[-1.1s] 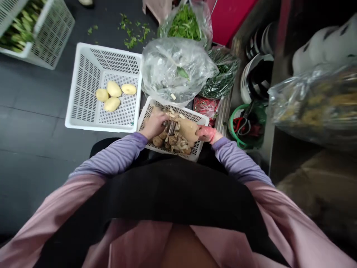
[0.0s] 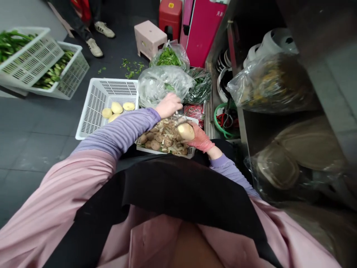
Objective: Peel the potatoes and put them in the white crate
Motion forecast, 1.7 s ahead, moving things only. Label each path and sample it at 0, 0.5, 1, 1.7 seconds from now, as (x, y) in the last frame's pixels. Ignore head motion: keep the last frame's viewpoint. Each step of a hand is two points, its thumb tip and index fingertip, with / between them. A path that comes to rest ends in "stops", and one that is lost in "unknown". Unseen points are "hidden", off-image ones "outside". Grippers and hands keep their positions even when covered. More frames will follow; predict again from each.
metal vegetable peeler: (180, 119) (177, 110) (175, 115) (171, 114)
left hand: (179, 107)/(176, 111) (175, 107)/(174, 110) (173, 106)/(172, 111) (167, 107)/(168, 110)
right hand: (180, 143)/(183, 122) (182, 142)/(189, 122) (193, 136)/(190, 124) (198, 135)/(186, 129)

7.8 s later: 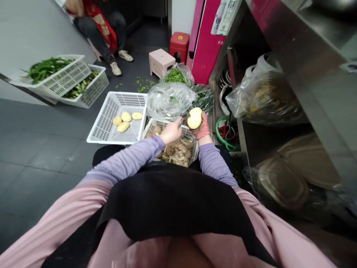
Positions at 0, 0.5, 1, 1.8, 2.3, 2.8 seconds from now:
metal vegetable peeler: (184, 119) (183, 116) hidden hidden (189, 138) (186, 130)

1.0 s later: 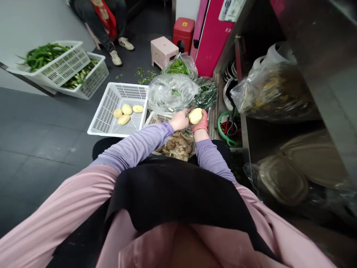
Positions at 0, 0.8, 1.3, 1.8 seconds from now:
metal vegetable peeler: hidden hidden (190, 132) (187, 124)

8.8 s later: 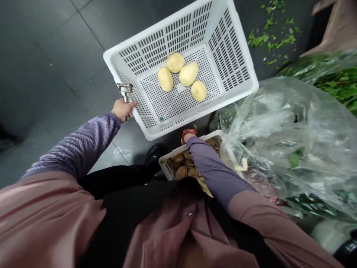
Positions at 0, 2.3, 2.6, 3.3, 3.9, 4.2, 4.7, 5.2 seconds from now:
metal vegetable peeler: (126, 92) (234, 198) (218, 217) (233, 213) (236, 225) (237, 228) (257, 258) outside
large white plastic crate: (180, 71) (187, 75) stops
small white basket of potatoes and peels: (192, 164) (220, 196) (213, 214) stops
brown potato: hidden hidden outside (217, 261) outside outside outside hidden
left hand: (137, 104)/(134, 105) (219, 207)/(220, 196) (205, 215)/(213, 206) (243, 215)/(236, 210) (242, 215)/(239, 214) (238, 217)/(238, 219) (232, 260)/(249, 244) outside/(261, 267)
right hand: (183, 146)/(184, 137) (217, 223)/(214, 207) outside/(239, 245) (203, 263)/(224, 250) outside/(241, 265) outside outside unknown

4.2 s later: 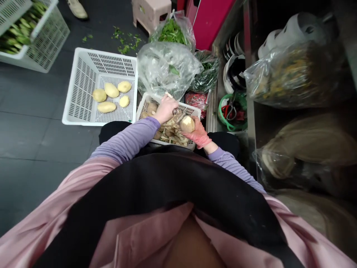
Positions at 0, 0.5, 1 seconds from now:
metal vegetable peeler: (178, 114) (177, 106) (186, 117)
brown potato: (187, 124) (190, 118) hidden
left hand: (170, 108)/(173, 109) (171, 116)/(176, 108) (184, 121)/(186, 109)
right hand: (179, 134)/(187, 118) (195, 113)/(190, 112) unknown

